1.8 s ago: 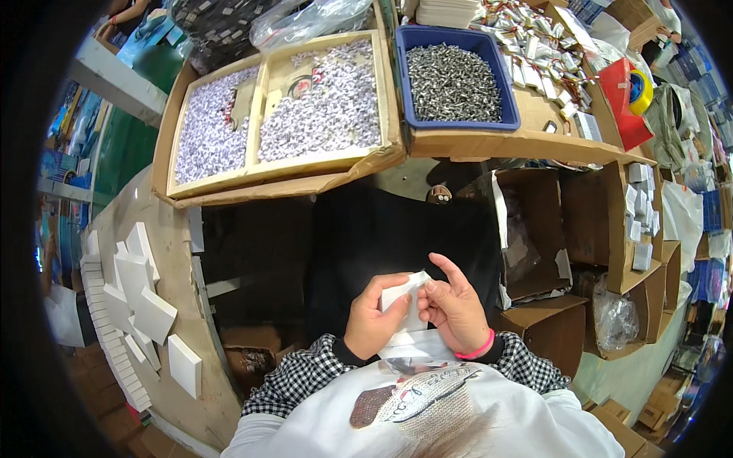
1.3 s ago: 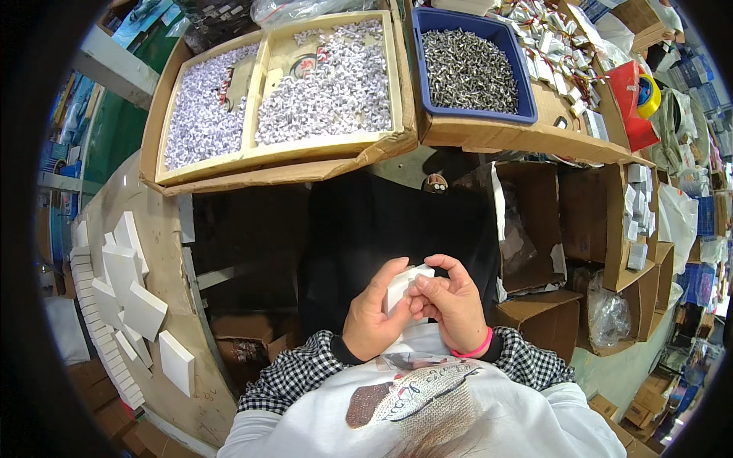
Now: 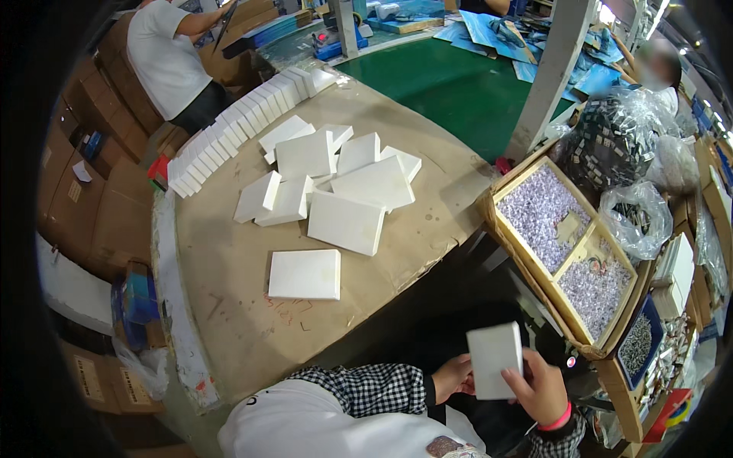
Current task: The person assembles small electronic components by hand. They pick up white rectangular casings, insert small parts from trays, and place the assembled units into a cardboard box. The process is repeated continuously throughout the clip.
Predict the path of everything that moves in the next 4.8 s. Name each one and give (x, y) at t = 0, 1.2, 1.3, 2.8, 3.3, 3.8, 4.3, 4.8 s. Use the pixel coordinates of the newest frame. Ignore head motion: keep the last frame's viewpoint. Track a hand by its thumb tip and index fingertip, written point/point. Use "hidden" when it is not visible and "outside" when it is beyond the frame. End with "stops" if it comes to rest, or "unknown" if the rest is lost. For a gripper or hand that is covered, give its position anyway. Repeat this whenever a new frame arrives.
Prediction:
small white cardboard box: (496, 361) (301, 191) stops
small white cardboard box: hidden (674, 276) (675, 277) (536, 411) (546, 398) (551, 384) (518, 397) (504, 404)
left hand: (483, 351)/(489, 363) (475, 359)/(476, 364) (476, 359)/(477, 365) (492, 440)/(544, 384) (512, 431)/(550, 377) (524, 401)/(545, 357) (516, 385)/(525, 376) (498, 392)/(502, 384)
right hand: (503, 374)/(512, 359) (677, 297)/(670, 311) (680, 298)/(673, 310) (506, 441)/(569, 386) (522, 426)/(571, 382) (528, 404)/(555, 392) (528, 404)/(540, 388) (521, 415)/(529, 401)

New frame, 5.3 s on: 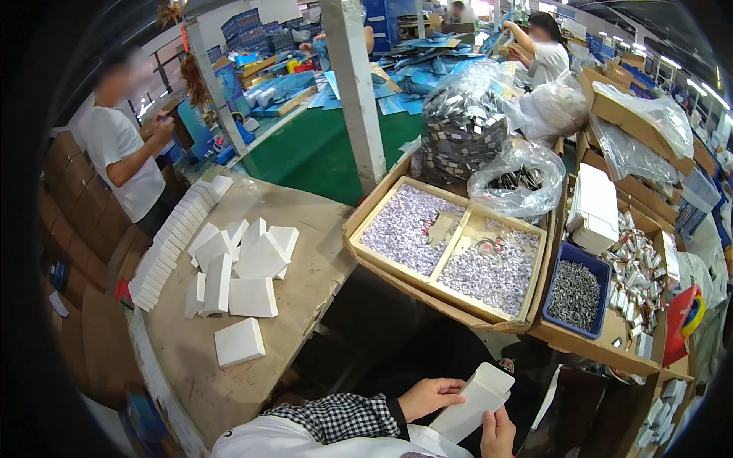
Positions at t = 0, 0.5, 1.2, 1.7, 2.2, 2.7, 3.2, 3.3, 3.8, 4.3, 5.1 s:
small white cardboard box: (472, 405) (463, 410) (472, 420) (462, 422) (456, 428) (461, 433) (476, 402) (475, 402) (477, 407) (476, 404) (458, 419)
left hand: (464, 398)/(467, 387) (448, 408)/(456, 389) (474, 401)/(475, 401) (463, 404)/(471, 387) (456, 409)/(466, 402) (468, 420)/(478, 403) (474, 424)/(480, 375) (473, 422)/(478, 375) (469, 426)/(478, 382) (471, 423)/(479, 377) (461, 408)/(469, 392)
right hand: (489, 415)/(489, 404) (476, 419)/(484, 404) (491, 420)/(499, 404) (487, 425)/(493, 415) (477, 427)/(485, 412) (486, 433)/(490, 424) (490, 406)/(494, 393) (487, 406)/(492, 393) (493, 405)/(499, 395) (490, 407)/(496, 395) (470, 414)/(481, 404)

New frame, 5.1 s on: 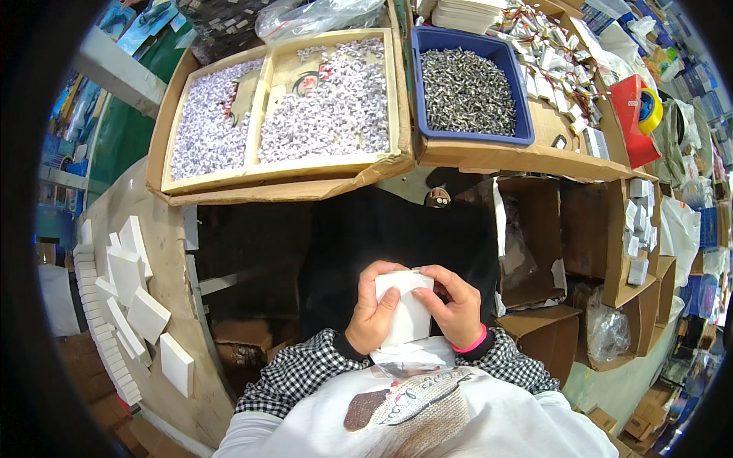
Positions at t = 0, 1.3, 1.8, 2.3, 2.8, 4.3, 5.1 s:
left hand: (399, 293)/(396, 269) (397, 282)/(393, 265) (399, 280)/(394, 261) (399, 281)/(394, 263) (400, 282)/(395, 263) (404, 306)/(394, 267) (408, 312)/(404, 281)
right hand: (415, 293)/(421, 274) (574, 203)/(571, 193) (653, 144)/(641, 143) (665, 150)/(654, 149) (647, 164)/(641, 160) (420, 283)/(421, 260) (405, 307)/(408, 297)

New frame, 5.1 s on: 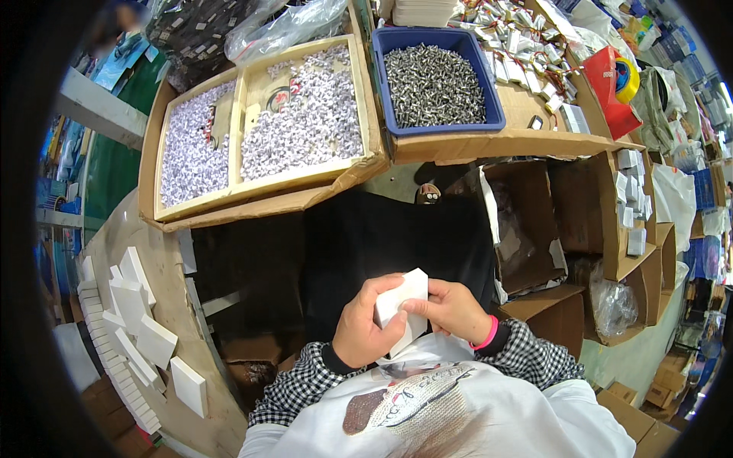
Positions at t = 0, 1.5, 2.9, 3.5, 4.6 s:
small white cardboard box: (403, 307) (415, 280) (406, 276) (410, 281) (389, 316)
small battery with red wire: (535, 123) (535, 123) hidden hidden (383, 292)
folded paper leaflet: hidden (566, 127) (534, 126) (551, 104) (402, 296)
left hand: (405, 309)/(397, 279) (424, 309)/(427, 253) (413, 293)/(418, 251) (417, 309)/(421, 252) (369, 321)/(423, 289)
right hand: (401, 305)/(404, 294) (575, 114)/(570, 114) (535, 139)/(532, 119) (544, 109)/(541, 90) (418, 299)/(392, 279)

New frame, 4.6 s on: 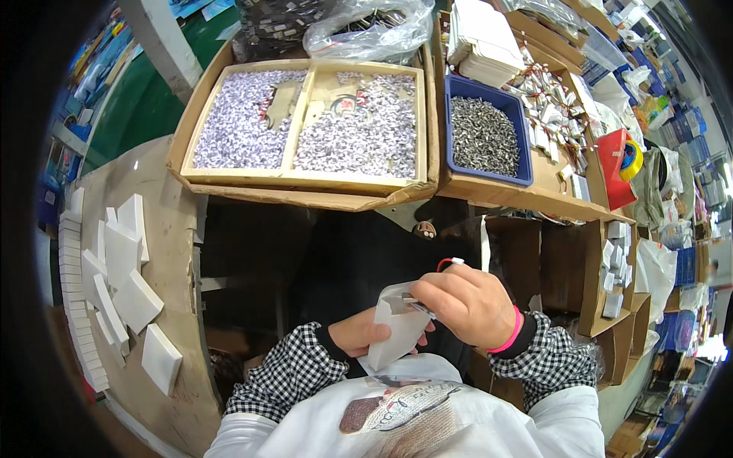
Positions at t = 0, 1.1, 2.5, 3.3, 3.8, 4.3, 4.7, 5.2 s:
small white cardboard box: (396, 329) (386, 315) (383, 294) (377, 288) (363, 282) (345, 272) (365, 276) (360, 273)
small black screwdriver: hidden hidden hidden (375, 68) (338, 255) hidden hidden hidden
left hand: (384, 328)/(427, 311) (384, 324)/(419, 302) (357, 294)/(401, 288) (348, 291)/(398, 274) (337, 293)/(386, 255) (335, 281)/(361, 250) (342, 290)/(376, 259) (339, 283)/(372, 255)
right hand: (432, 315)/(419, 291) (410, 309)/(387, 287) (379, 21)/(384, 21) (374, 70)/(376, 73) (355, 240)/(361, 214) (340, 256)/(341, 243) (345, 108)/(344, 106) (351, 94)/(351, 88)

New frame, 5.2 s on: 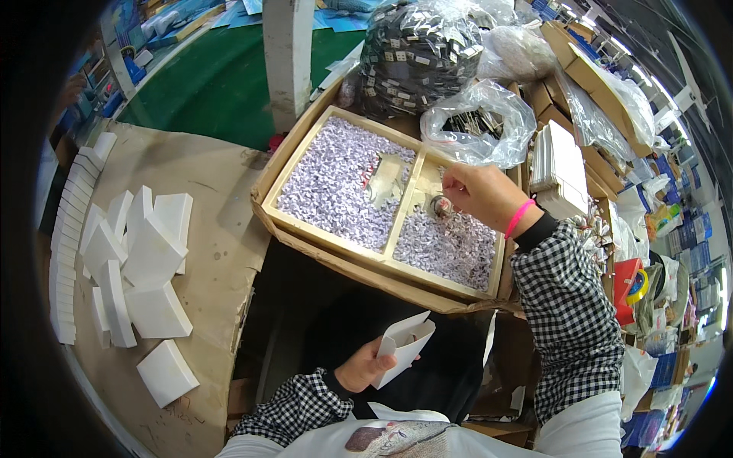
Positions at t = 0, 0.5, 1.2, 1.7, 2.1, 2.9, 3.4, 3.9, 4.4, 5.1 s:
small white cardboard box: (403, 349) (400, 348) (413, 361) (436, 377) (429, 373) (439, 378) (434, 379) (419, 390) (422, 392) (435, 398)
left hand: (391, 358)/(410, 333) (388, 356)/(407, 333) (406, 370)/(427, 346) (430, 387)/(446, 357) (423, 385)/(437, 353) (435, 387)/(448, 357) (418, 374)/(432, 356) (411, 386)/(414, 366) (415, 378)/(421, 359) (436, 388)/(437, 366)
right hand: (448, 191)/(447, 184) (372, 176)/(369, 170) (434, 352)/(437, 342) (540, 270)/(543, 261) (545, 251)/(546, 245) (481, 364)/(477, 354) (460, 376)/(467, 351) (439, 389)/(440, 379) (441, 388)/(440, 371) (451, 391)/(448, 376)

